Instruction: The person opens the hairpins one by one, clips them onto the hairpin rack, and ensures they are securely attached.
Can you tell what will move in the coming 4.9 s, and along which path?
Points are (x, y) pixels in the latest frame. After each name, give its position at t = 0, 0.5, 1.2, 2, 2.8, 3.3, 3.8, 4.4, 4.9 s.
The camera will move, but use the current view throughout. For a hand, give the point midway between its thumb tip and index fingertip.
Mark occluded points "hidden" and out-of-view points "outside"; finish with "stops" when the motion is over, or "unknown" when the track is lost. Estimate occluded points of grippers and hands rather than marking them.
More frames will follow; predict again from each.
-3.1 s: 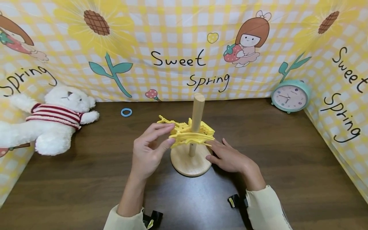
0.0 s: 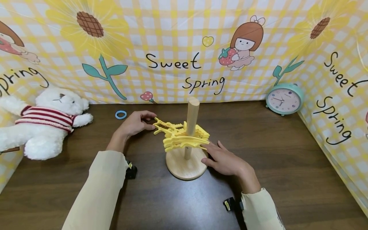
yellow hairpin: (168, 125) (166, 121) (161, 118) (166, 112) (158, 117) (162, 125) (170, 130) (183, 133) (187, 135)
left hand: (150, 121) (152, 124) (146, 119) (148, 112) (137, 117) (139, 124) (148, 128) (162, 132) (165, 134)

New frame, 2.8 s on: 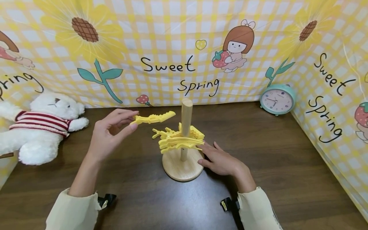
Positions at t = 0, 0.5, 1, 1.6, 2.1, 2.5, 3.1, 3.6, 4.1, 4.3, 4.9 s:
yellow hairpin: (154, 119) (157, 127) (165, 131) (178, 134) (182, 136) (184, 137) (179, 135) stops
left hand: (132, 120) (134, 126) (143, 130) (157, 134) (160, 135) (163, 135) (164, 135) (162, 133) (159, 133) (155, 131) (152, 128)

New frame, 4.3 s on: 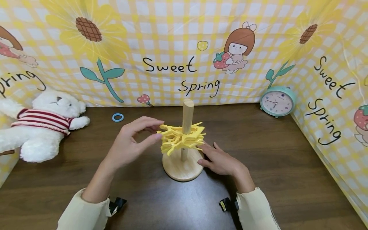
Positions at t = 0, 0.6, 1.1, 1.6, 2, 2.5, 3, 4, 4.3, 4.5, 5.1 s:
yellow hairpin: (165, 133) (165, 133) (165, 133) (165, 133) (165, 133) (166, 133) (167, 130) (162, 119) (161, 115) (158, 112) (161, 110)
left hand: (156, 130) (152, 128) (152, 129) (150, 131) (151, 132) (150, 131) (150, 128) (142, 114) (139, 111) (136, 109) (135, 108)

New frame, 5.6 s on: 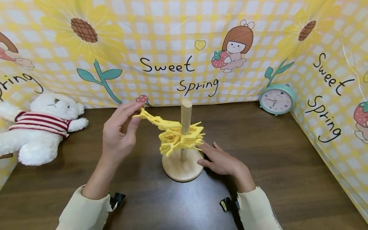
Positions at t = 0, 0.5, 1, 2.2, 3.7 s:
yellow hairpin: (159, 122) (164, 131) (160, 135) (180, 132) hidden
left hand: (137, 110) (139, 117) (135, 121) (157, 127) unknown

